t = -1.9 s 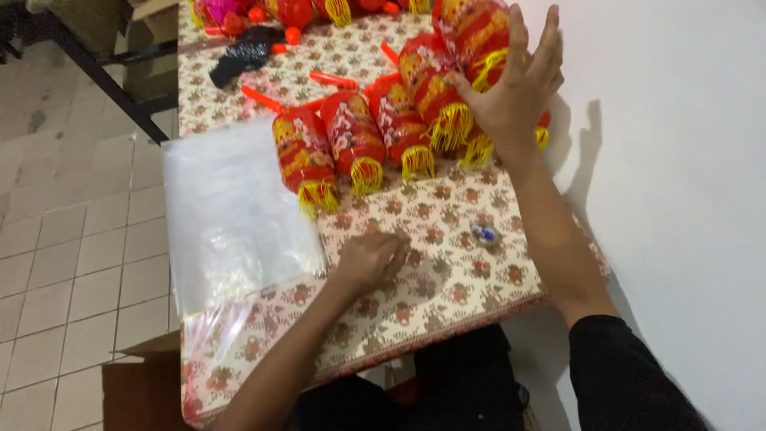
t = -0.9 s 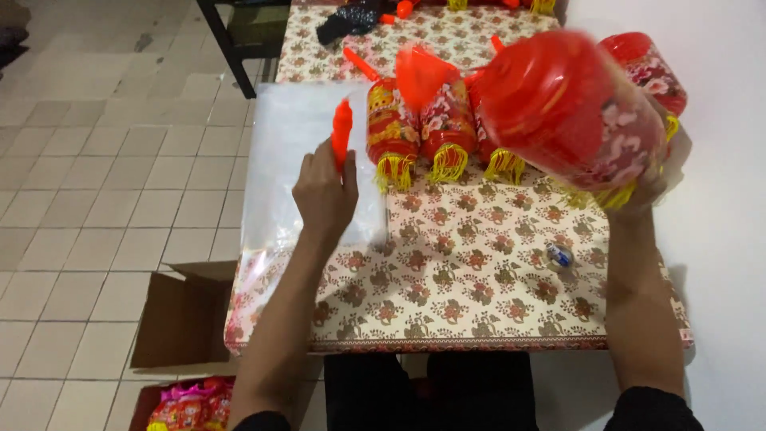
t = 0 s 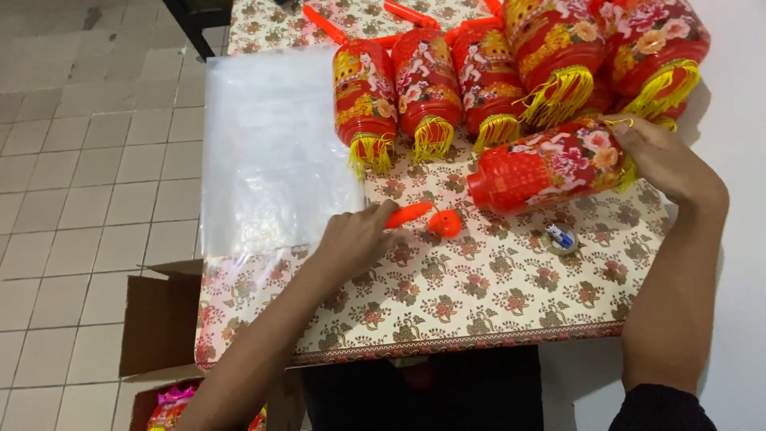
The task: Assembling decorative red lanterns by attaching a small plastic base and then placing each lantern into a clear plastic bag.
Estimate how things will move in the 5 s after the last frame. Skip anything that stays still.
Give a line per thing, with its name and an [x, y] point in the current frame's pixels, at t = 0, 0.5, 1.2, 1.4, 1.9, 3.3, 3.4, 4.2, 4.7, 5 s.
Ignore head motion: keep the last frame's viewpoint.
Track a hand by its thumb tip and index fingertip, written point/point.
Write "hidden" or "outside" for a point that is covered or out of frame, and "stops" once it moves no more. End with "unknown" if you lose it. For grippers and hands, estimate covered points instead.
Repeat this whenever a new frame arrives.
red lantern with yellow tassel: [551, 165] [540, 177] [545, 164] stops
orange plastic lantern handle: [397, 218] [412, 223] [418, 240] [415, 239] [414, 232] [413, 237] [415, 238] [373, 211] [385, 214] [409, 232]
left hand: [409, 233]/[394, 213] [416, 231]/[414, 215] [420, 249]/[421, 236] [422, 247]/[416, 230] [416, 241]/[414, 226] [418, 241]/[414, 235] [421, 242]/[418, 234] [398, 216]/[400, 203] [401, 219]/[410, 191] [425, 239]/[433, 213]
right hand: [610, 119]/[596, 127] [552, 133]/[576, 122] [437, 246]/[440, 228] [430, 248]/[435, 229] [432, 240]/[435, 222] [439, 237]/[442, 235] [441, 233]/[443, 236] [433, 245]/[431, 222] [539, 223]/[538, 214] [548, 240]/[544, 223]

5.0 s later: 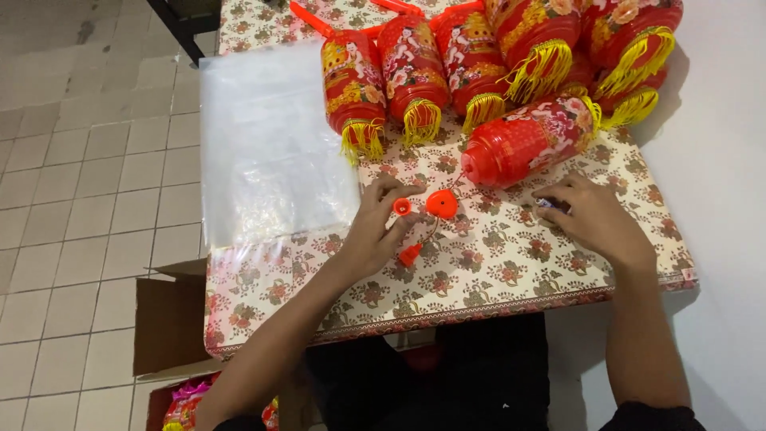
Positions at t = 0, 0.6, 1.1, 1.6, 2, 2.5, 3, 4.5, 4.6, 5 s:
orange plastic lantern handle: [401, 208] [404, 212] [386, 197] [378, 208] [408, 212] [408, 205] [404, 198] [405, 206] [396, 204] [397, 202]
blue and white battery: [548, 206] [439, 208] [389, 194] hidden hidden hidden hidden hidden hidden hidden
left hand: [417, 213]/[423, 190] [411, 217]/[418, 194] [401, 206]/[403, 182] [386, 203]/[388, 210] [419, 218]/[418, 195] [405, 222]/[411, 189] [400, 201]/[395, 193] [402, 201]/[392, 213] [404, 212]/[396, 200] [402, 207]/[402, 195]
right hand: [538, 212]/[533, 196] [444, 224]/[454, 211] [420, 206]/[414, 195] [410, 235]/[407, 222] [423, 218]/[420, 207] [414, 213]/[419, 197] [417, 203]/[421, 186] [417, 208]/[419, 193] [418, 206]/[421, 190] [420, 202]/[422, 187]

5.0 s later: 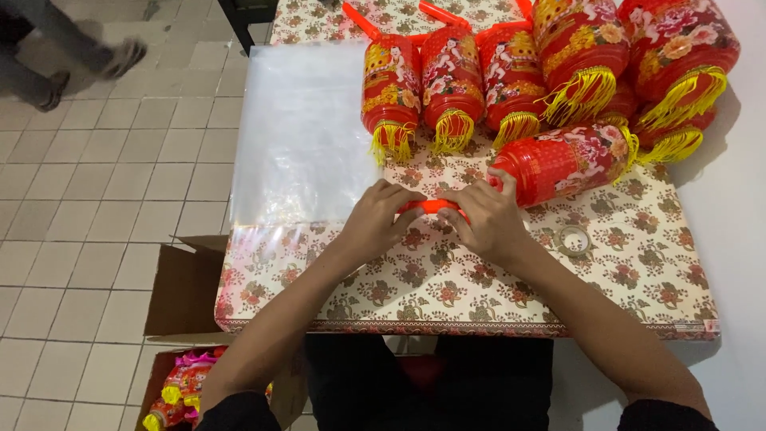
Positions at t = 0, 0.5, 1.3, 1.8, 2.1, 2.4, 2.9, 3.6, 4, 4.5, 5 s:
red lantern with yellow tassel: [563, 163] [563, 163] [549, 161] [520, 185] [514, 183] [536, 159] [550, 168] [569, 162] stops
orange plastic lantern handle: [418, 207] [416, 208] [404, 174] [400, 179] [396, 176] [406, 194] [419, 206] [434, 220] [421, 223] [425, 217] [424, 217]
round orange plastic cap: hidden hidden [459, 178] [488, 108] [482, 107] [454, 154] [472, 195] stops
left hand: [422, 213]/[424, 201] [423, 217]/[418, 205] [410, 192]/[412, 172] [395, 191]/[415, 189] [392, 183]/[413, 175] [416, 204]/[410, 184] [417, 220]/[422, 189] [429, 230]/[433, 217] [433, 242]/[427, 222] [433, 238]/[431, 213] [434, 237]/[428, 210]
right hand: [440, 211]/[444, 196] [437, 216]/[439, 198] [516, 214]/[525, 130] [563, 157]/[522, 138] [546, 175]/[519, 133] [505, 213]/[534, 123] [512, 213]/[522, 131] [439, 231]/[446, 214] [435, 229]/[441, 211] [442, 222]/[446, 204] [447, 216]/[446, 199]

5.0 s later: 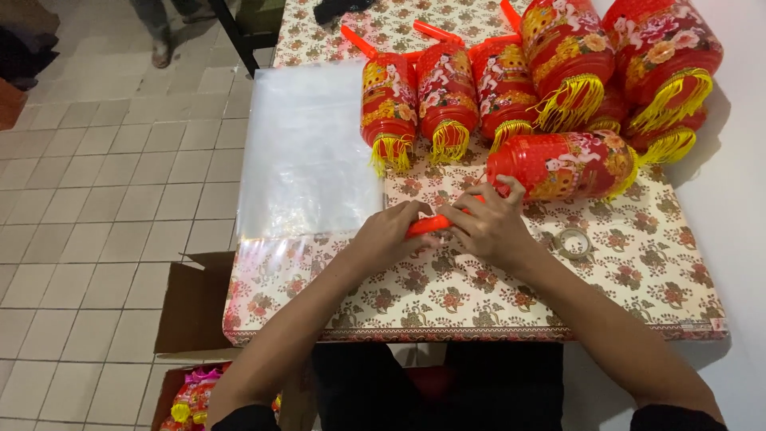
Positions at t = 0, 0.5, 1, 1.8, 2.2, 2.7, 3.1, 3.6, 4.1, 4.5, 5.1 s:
orange plastic lantern handle: [424, 225] [423, 224] [425, 225] [403, 193] [399, 202] [401, 197] [411, 190] [421, 199] [420, 203] [421, 205] [418, 212]
blue and white battery: hidden hidden hidden hidden hidden [436, 219] [519, 180] [569, 237] stops
left hand: [435, 244]/[428, 218] [433, 238]/[428, 219] [433, 238]/[425, 224] [411, 203]/[413, 180] [420, 214]/[429, 201] [418, 207]/[431, 208] [407, 201]/[412, 177] [417, 211]/[422, 185] [419, 215]/[421, 189] [420, 217]/[423, 194] [418, 218]/[418, 208]
right hand: [446, 224]/[445, 207] [443, 226]/[440, 208] [440, 228]/[442, 213] [435, 223]/[440, 204] [445, 212]/[433, 204] [441, 215]/[430, 208] [543, 165]/[533, 166] [549, 228]/[583, 235] [540, 234]/[572, 244] [543, 225]/[578, 229] [439, 262]/[439, 251]

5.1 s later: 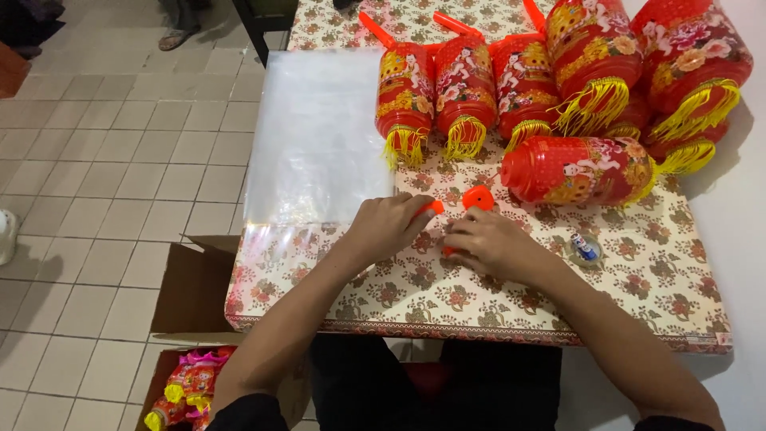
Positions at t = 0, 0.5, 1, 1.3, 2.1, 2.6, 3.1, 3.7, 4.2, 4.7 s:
red lantern with yellow tassel: [577, 170] [577, 170] [577, 170] [577, 170] [577, 170] [577, 170] [577, 170] [577, 170] [577, 170] [589, 179]
orange plastic lantern handle: [431, 208] [441, 220] [441, 225] [440, 232] [437, 213] [433, 210] [436, 213] [440, 214] [441, 217] [430, 195]
left hand: [431, 215]/[430, 204] [442, 227]/[443, 218] [445, 230]/[445, 219] [443, 232]/[445, 230] [441, 224]/[438, 205] [437, 222]/[437, 201] [436, 226]/[435, 210] [433, 224]/[431, 215] [434, 232]/[437, 221] [427, 204]/[431, 184]
right hand: [448, 261]/[447, 249] [456, 234]/[455, 217] [456, 235]/[455, 221] [455, 241]/[453, 231] [462, 224]/[462, 206] [466, 217]/[464, 203] [460, 221]/[461, 207] [457, 225]/[457, 210] [455, 227]/[454, 211] [492, 206]/[505, 163]

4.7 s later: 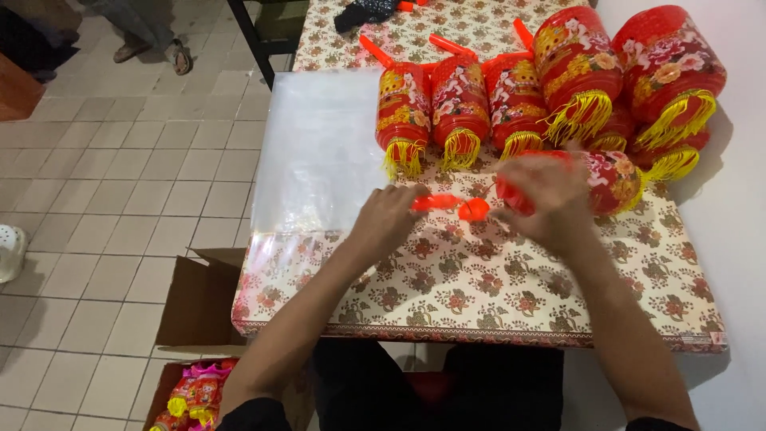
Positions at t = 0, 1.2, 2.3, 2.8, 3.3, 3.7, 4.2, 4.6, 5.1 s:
red lantern with yellow tassel: [574, 182] [504, 198] [330, 134] [315, 137] [313, 135] [320, 135] [315, 133] [422, 192] [426, 197]
orange plastic lantern handle: [429, 202] [411, 176] [286, 132] [275, 134] [271, 133] [280, 134] [277, 125] [388, 162] hidden
round orange plastic cap: [474, 210] [470, 120] hidden hidden hidden hidden hidden hidden hidden
clear plastic bag: [321, 152] [321, 152] [321, 152] [325, 215] [331, 222] [329, 229] [352, 238] [383, 256] [390, 274]
left hand: [426, 211]/[429, 192] [405, 189]/[421, 177] [307, 145]/[306, 123] [296, 146]/[301, 127] [290, 144]/[297, 126] [300, 143]/[306, 128] [280, 138]/[314, 124] [395, 185]/[404, 161] [387, 189]/[425, 185]
right hand: [487, 211]/[498, 170] [564, 164]/[511, 159] [365, 250]/[368, 235] [379, 235]/[378, 232] [374, 230]/[383, 229] [374, 242]/[383, 214] [413, 206]/[410, 203] [452, 175]/[449, 156] [472, 208]/[426, 184]

